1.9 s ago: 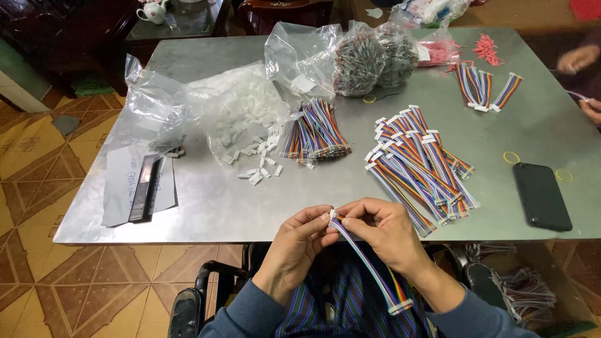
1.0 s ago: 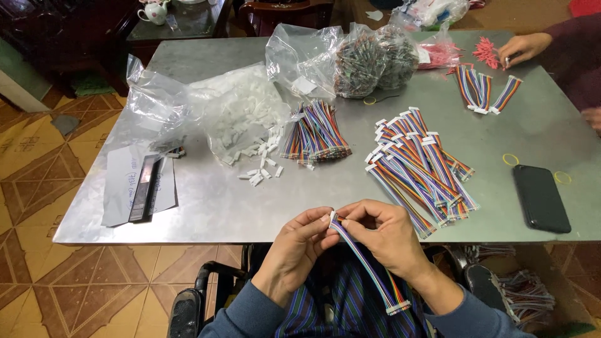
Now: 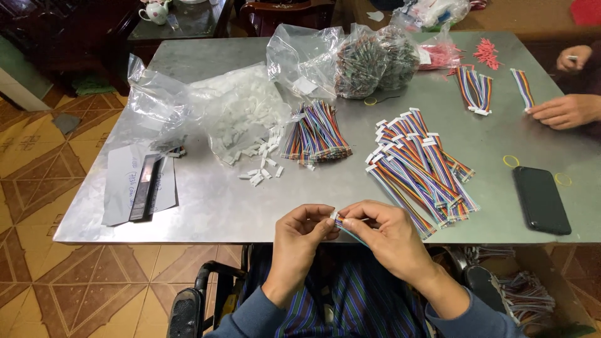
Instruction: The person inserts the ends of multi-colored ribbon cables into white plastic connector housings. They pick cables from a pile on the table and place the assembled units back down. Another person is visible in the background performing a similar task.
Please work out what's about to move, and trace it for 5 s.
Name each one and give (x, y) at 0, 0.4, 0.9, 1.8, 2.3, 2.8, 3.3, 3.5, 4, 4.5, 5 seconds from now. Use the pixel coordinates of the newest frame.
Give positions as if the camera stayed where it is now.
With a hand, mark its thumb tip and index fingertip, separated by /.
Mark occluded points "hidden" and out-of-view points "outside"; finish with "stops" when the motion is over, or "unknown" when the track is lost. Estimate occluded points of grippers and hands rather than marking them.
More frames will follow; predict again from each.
rainbow ribbon cable: (357, 238) (354, 235) (358, 237) (346, 236) (360, 250) (362, 224) (393, 181) stops
rainbow ribbon cable: hidden hidden hidden hidden hidden hidden hidden (329, 124) (323, 149) (314, 180) (315, 193)
left hand: (333, 218)/(333, 212) (334, 219)/(334, 212) (333, 219)/(334, 211) (329, 210)/(333, 225) (328, 210)/(332, 225) (314, 199)/(320, 204) (314, 201)/(317, 198) (316, 200)/(319, 198) (316, 198)/(320, 198) (319, 210)/(322, 217) (314, 225)/(314, 231)
right hand: (344, 221)/(339, 225) (343, 220)/(340, 225) (343, 217)/(341, 222) (336, 226)/(332, 222) (337, 226)/(345, 233) (342, 201)/(350, 217) (337, 143)/(343, 137) (338, 136)/(339, 133) (334, 174)/(335, 170) (328, 200)/(325, 205) (323, 219)/(318, 210)

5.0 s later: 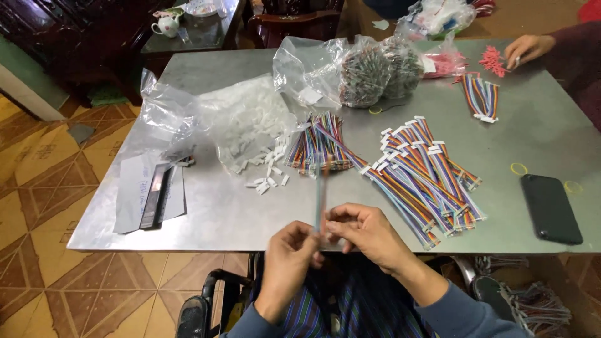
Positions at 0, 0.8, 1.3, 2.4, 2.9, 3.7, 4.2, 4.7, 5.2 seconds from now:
rainbow ribbon cable: (320, 202) (290, 179) (305, 186) (363, 215) (368, 217) (373, 251) (363, 278) (375, 286) (388, 255)
rainbow ribbon cable: (338, 146) (333, 130) (344, 159) (341, 146) stops
left hand: (319, 233)/(319, 240) (292, 210)/(294, 215) (305, 217)/(307, 223) (346, 246)/(345, 251) (349, 251)/(346, 256) (358, 286)/(355, 291) (352, 235)/(351, 241) (354, 237)/(346, 244) (342, 217)/(327, 202)
right hand: (328, 228)/(323, 219) (345, 140)/(345, 137) (355, 195)/(358, 188) (341, 237)/(339, 237) (346, 236)/(352, 237) (367, 214)/(376, 217) (343, 247)/(363, 259) (347, 251)/(360, 260) (358, 228)/(359, 229)

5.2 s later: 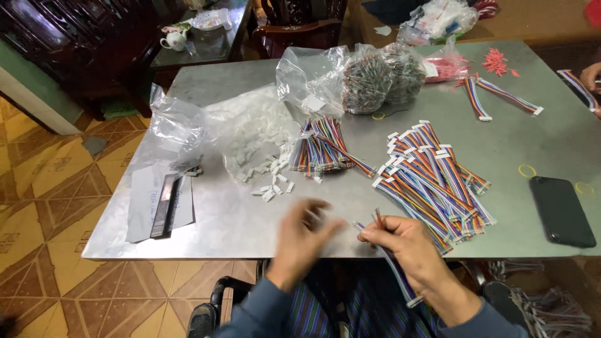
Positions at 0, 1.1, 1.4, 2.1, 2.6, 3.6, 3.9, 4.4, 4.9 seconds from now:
rainbow ribbon cable: (393, 261) (364, 236) (365, 238) (369, 235) (363, 237) (359, 234) (361, 235) (371, 235) (357, 220)
white plastic connector housing: hidden (342, 229) (344, 230) (347, 235) (345, 233) (348, 229) (349, 231) (367, 189) (345, 172)
left hand: (345, 223)/(331, 209) (339, 228)/(344, 222) (341, 229)/(346, 224) (345, 239)/(351, 226) (344, 238)/(348, 227) (346, 230)/(350, 238) (347, 230)/(349, 241) (380, 272)/(375, 281) (365, 265)/(351, 273)
right hand: (362, 234)/(363, 235) (354, 238)/(355, 243) (354, 241)/(359, 248) (355, 246)/(359, 250) (353, 241)/(358, 252) (349, 239)/(344, 242) (351, 242)/(354, 253) (379, 214)/(362, 215) (354, 252)/(362, 259)

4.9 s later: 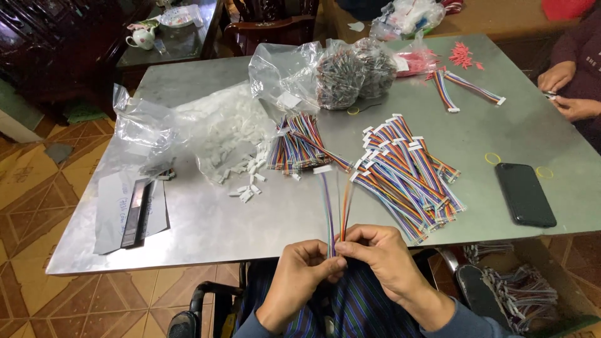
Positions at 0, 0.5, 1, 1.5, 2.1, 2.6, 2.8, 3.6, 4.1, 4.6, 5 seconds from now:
rainbow ribbon cable: (336, 216) (343, 250) (347, 281) (355, 280) (345, 265) (360, 269) (362, 271) (369, 276) (371, 280) (366, 274) (348, 253)
white plastic connector housing: (322, 169) (336, 198) (308, 235) (325, 248) (322, 245) (320, 243) (323, 235) (327, 234) stops
left hand: (346, 260)/(332, 269) (350, 291)/(333, 294) (333, 250)/(318, 223) (329, 236)/(327, 243) (331, 233)/(327, 242) (323, 243)/(328, 236) (320, 236)/(323, 229) (323, 232)/(328, 227) (332, 239)/(331, 228) stops
right hand: (335, 248)/(342, 254) (347, 223)/(347, 224) (332, 245)/(336, 250) (330, 248)/(334, 255) (334, 241)/(331, 244) (339, 231)/(337, 237) (339, 235)/(335, 235) (338, 236)/(335, 239) (341, 238)/(343, 245) (338, 236)/(338, 243) (336, 235)/(337, 245)

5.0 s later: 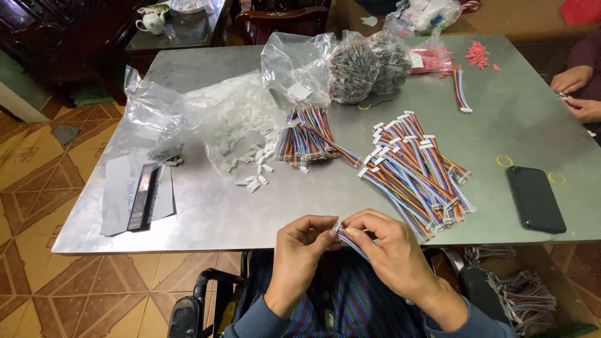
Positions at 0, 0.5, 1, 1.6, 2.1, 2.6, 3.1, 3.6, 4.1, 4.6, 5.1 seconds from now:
rainbow ribbon cable: (357, 248) (357, 245) (356, 247) (368, 258) (365, 260) (368, 261) (372, 266) (373, 269) (371, 265) (368, 259) (365, 259)
right hand: (346, 230)/(346, 240) (344, 227)/(343, 236) (338, 233)/(340, 235) (340, 232)/(341, 234) (341, 231)/(341, 236) (337, 239)/(340, 244) (341, 241)/(352, 245) (344, 244)/(350, 245) (341, 239)/(348, 242) (339, 233)/(343, 239) (340, 232)/(339, 235)

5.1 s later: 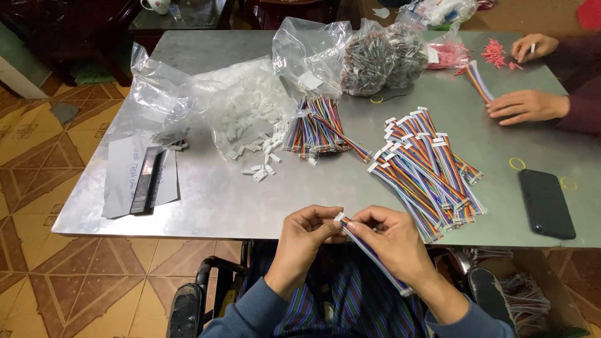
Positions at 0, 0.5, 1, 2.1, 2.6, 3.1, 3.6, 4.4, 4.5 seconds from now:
rainbow ribbon cable: (373, 254) (355, 232) (354, 224) (353, 237) (363, 246) (370, 257) (416, 193) hidden hidden
rainbow ribbon cable: (339, 134) (339, 134) (339, 134) (339, 134) (339, 134) (339, 134) (339, 134) (346, 186) (345, 187)
left hand: (340, 222)/(343, 213) (340, 221)/(341, 213) (339, 220)/(341, 210) (333, 209)/(339, 222) (332, 206)/(337, 222) (334, 210)/(336, 227) (333, 203)/(335, 194) (345, 222)/(344, 229) (346, 227)/(343, 233)
right hand: (348, 226)/(347, 228) (349, 222)/(348, 225) (343, 226)/(348, 222) (342, 223)/(339, 230) (339, 225)/(339, 228) (340, 233)/(346, 241) (388, 149)/(392, 137) (346, 219)/(350, 223) (345, 224)/(350, 228)

